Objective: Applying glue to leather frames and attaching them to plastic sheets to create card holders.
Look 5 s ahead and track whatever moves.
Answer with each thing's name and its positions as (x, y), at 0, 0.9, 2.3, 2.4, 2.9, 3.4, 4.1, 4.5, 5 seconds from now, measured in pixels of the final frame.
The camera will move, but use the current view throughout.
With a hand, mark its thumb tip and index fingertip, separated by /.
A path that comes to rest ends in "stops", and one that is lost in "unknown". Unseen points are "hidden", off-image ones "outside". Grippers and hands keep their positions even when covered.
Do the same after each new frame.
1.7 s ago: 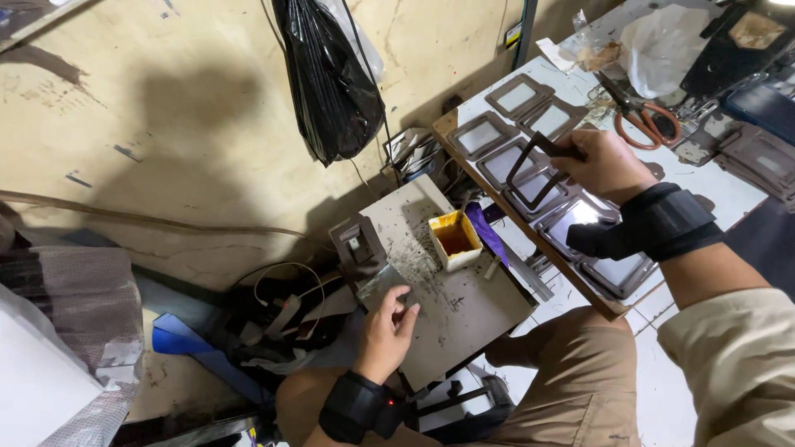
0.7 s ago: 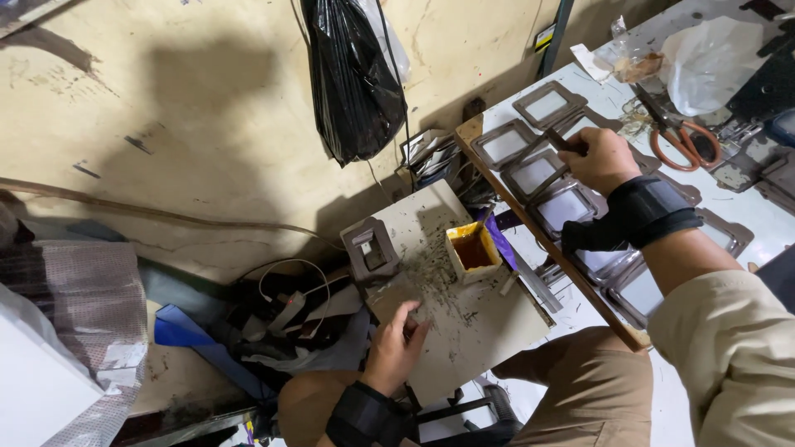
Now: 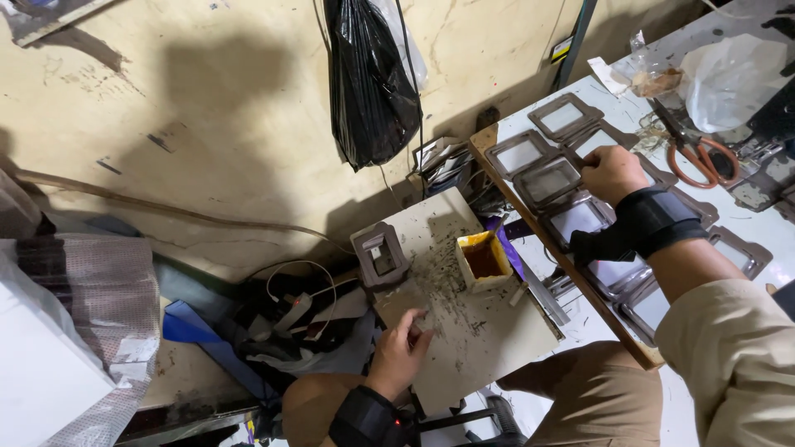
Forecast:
brown leather frame: (549, 181) (533, 173) stops
brown leather frame: (379, 255) (379, 255) (443, 332) (443, 334) (444, 339) (445, 341) (443, 339) stops
small white glue applicator: (518, 296) (518, 296) (511, 288) (510, 281) (494, 250) (476, 248) (484, 251) (439, 307) (425, 312)
left hand: (432, 332)/(427, 316) (373, 303)/(377, 288) (441, 365)/(437, 364) (436, 369)/(427, 377) (427, 346)/(421, 321) (423, 345)/(418, 325) (421, 340)/(417, 317) (420, 341)/(416, 310) (418, 328)/(415, 314)
right hand: (592, 172)/(582, 167) (511, 237)/(506, 235) (522, 293)/(514, 282) (516, 286)/(514, 281) (497, 249)/(498, 239) (481, 250)/(479, 239) (487, 245)/(481, 236) (448, 301)/(439, 287) (430, 311)/(429, 300)

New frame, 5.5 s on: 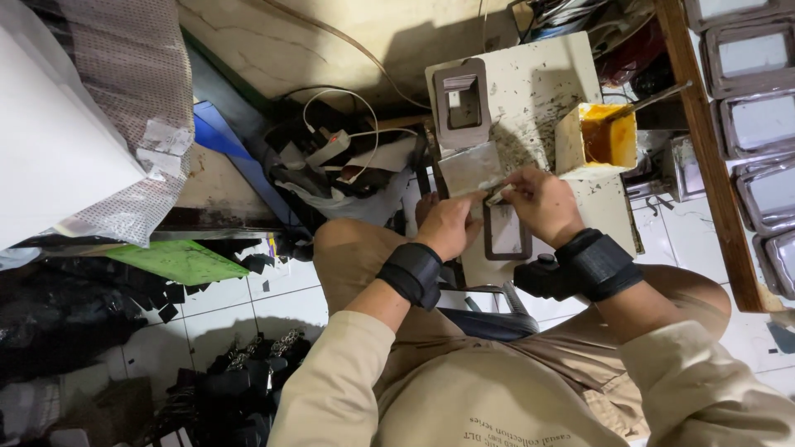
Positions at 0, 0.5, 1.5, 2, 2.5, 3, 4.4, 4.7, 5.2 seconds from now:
brown leather frame: (507, 228) (505, 228) (504, 219) (505, 223) (513, 227) (507, 229) (511, 220) (513, 223) (524, 239)
small white glue applicator: (498, 196) (497, 204) (496, 239) (515, 233) (522, 230) (492, 212) (492, 242) (540, 206) (594, 140)
left hand: (485, 221)/(483, 195) (485, 220)/(486, 191) (482, 213)/(486, 188) (482, 212)/(493, 187) (514, 199)/(536, 185) (474, 207)/(479, 194) (481, 226)/(477, 208) (476, 233)/(475, 216) (520, 233)/(532, 224)
right hand: (504, 197)/(503, 184) (505, 204)/(501, 194) (499, 243)/(497, 234) (526, 235)/(518, 224) (529, 232)/(529, 218) (498, 218)/(499, 208) (500, 240)/(498, 244) (557, 211)/(548, 199) (604, 146)/(605, 131)

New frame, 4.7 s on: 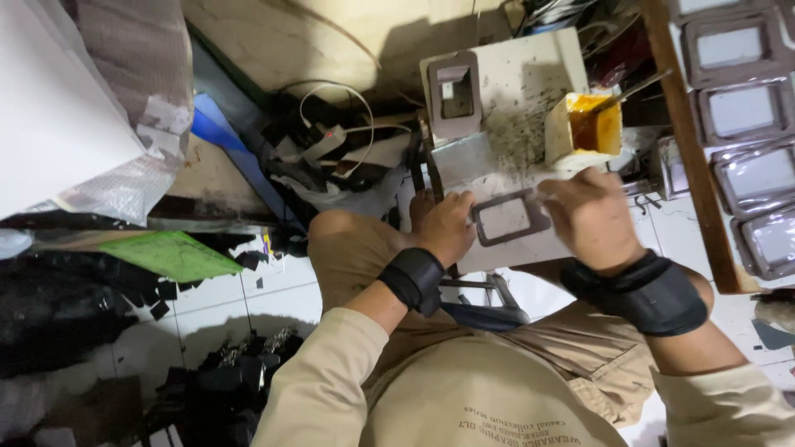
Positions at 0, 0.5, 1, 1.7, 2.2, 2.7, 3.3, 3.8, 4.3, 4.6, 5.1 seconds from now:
brown leather frame: (508, 217) (520, 229) (506, 236) (508, 224) (507, 225) (507, 225) (504, 222) (502, 217) (498, 218) (497, 219) (502, 224)
small white glue applicator: (534, 199) (587, 135) (586, 139) (511, 192) (497, 191) (494, 198) (493, 218) (492, 236) (596, 147) (593, 128) (590, 136)
left hand: (472, 227)/(471, 210) (515, 223)/(526, 214) (487, 188)/(503, 181) (486, 227)/(479, 194) (486, 230)/(475, 195) (487, 229)/(475, 194) (495, 256)/(473, 193) (495, 256)/(473, 196) (484, 254)/(473, 227) (472, 253)/(467, 226) (466, 220)/(469, 204)
right hand: (551, 203)/(543, 191) (596, 141)/(598, 126) (592, 139)/(595, 127) (518, 190)/(517, 177) (501, 192)/(503, 179) (500, 197)/(500, 187) (501, 218)/(499, 206) (501, 235)/(496, 235) (607, 146)/(612, 133) (597, 129)/(601, 116) (593, 133)/(594, 120)

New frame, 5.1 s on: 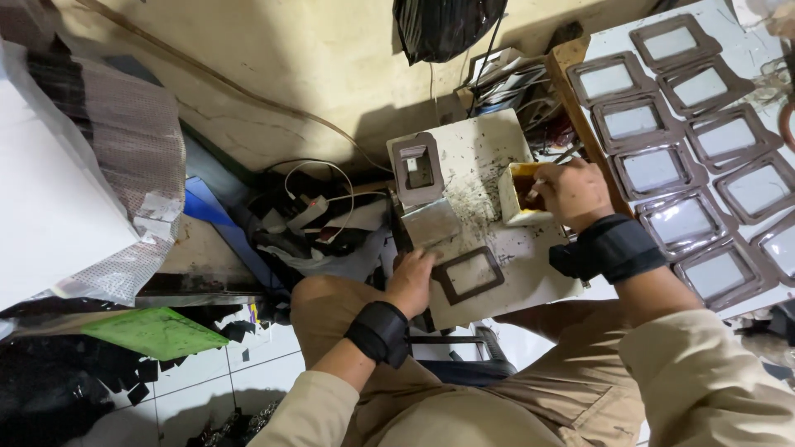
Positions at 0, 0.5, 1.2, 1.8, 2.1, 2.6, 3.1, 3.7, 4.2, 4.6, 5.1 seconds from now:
small white glue applicator: (535, 190) (495, 226) (450, 255) (448, 266) (453, 275) (473, 265) (523, 218) (539, 218) (531, 214) (540, 212) (547, 204)
left hand: (434, 273)/(436, 257) (442, 265)/(439, 266) (466, 274)/(436, 252) (451, 268)/(440, 267) (445, 270)/(438, 267) (442, 267)/(438, 252) (463, 243)/(479, 239) (457, 239)/(471, 225) (448, 266)/(449, 257) (431, 238)/(433, 234) (431, 234)/(414, 224)
right hand: (537, 187)/(537, 176) (503, 219)/(500, 215) (457, 254)/(457, 245) (455, 265)/(454, 258) (457, 272)/(455, 267) (476, 262)/(473, 259) (531, 225)/(537, 211) (545, 220)/(552, 212) (537, 217)/(544, 210) (546, 216)/(551, 204) (557, 205)/(562, 195)

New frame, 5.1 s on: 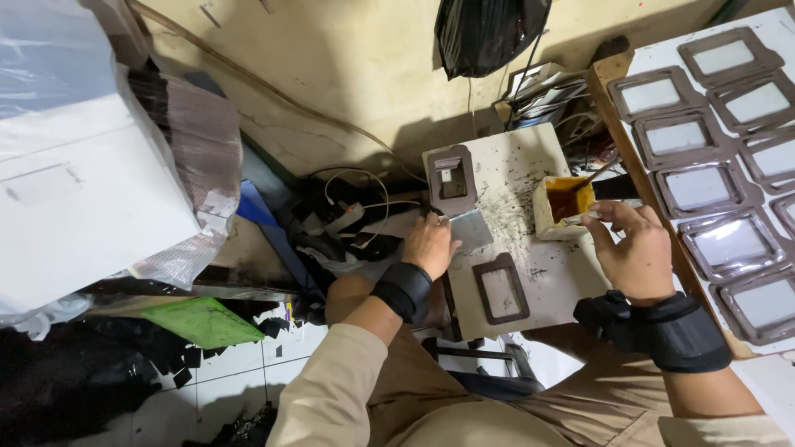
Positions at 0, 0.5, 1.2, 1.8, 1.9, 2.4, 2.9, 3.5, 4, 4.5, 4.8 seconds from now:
small white glue applicator: (576, 219) (578, 217) (569, 204) (572, 202) (572, 205) (580, 202) (547, 218) (515, 224) (521, 233) (535, 247) (552, 220)
clear plastic sheet: (467, 231) (467, 234) (465, 232) (474, 235) (480, 246) (465, 265) (486, 244) (487, 241) (489, 240) (493, 233) (485, 218)
left hand: (459, 242)/(443, 232) (449, 240)/(440, 226) (454, 236)/(448, 236) (469, 264)/(460, 244) (471, 263)/(466, 247) (472, 258)/(477, 247) (490, 263)/(505, 247) (488, 261)/(503, 252) (483, 252)/(497, 244) (478, 244)/(490, 233) (473, 231)/(474, 216)
right hand: (587, 220)/(592, 210) (587, 219)/(591, 211) (576, 206)/(576, 196) (582, 198)/(583, 189) (579, 198)/(580, 190) (590, 198)/(586, 192) (559, 227)/(555, 207) (524, 232)/(524, 207) (526, 242)/(527, 220) (541, 257)/(539, 228) (564, 229)/(572, 207)

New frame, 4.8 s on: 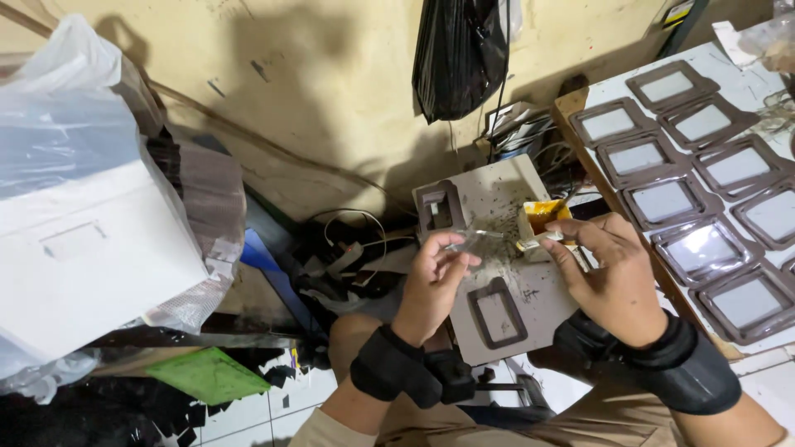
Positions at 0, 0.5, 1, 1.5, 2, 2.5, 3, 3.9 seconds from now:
small white glue applicator: (535, 241) (516, 225) (510, 244) (510, 263) (540, 256) (552, 224) (556, 227) (508, 236)
clear plastic sheet: (475, 245) (479, 250) (473, 253) (471, 243) (459, 229) (452, 250) (471, 254) (490, 265)
left hand: (464, 258)/(464, 244) (476, 259)/(467, 243) (475, 254)/(467, 236) (470, 247)/(459, 230) (463, 244)/(451, 238) (459, 245)/(450, 236) (468, 258)/(462, 248) (482, 283)/(491, 251)
right hand: (547, 249)/(551, 228) (529, 227)/(532, 214) (525, 247)/(531, 241) (525, 269)/(525, 263) (558, 269)/(555, 252) (558, 227)/(557, 217) (562, 227)/(562, 220) (514, 241)/(516, 225)

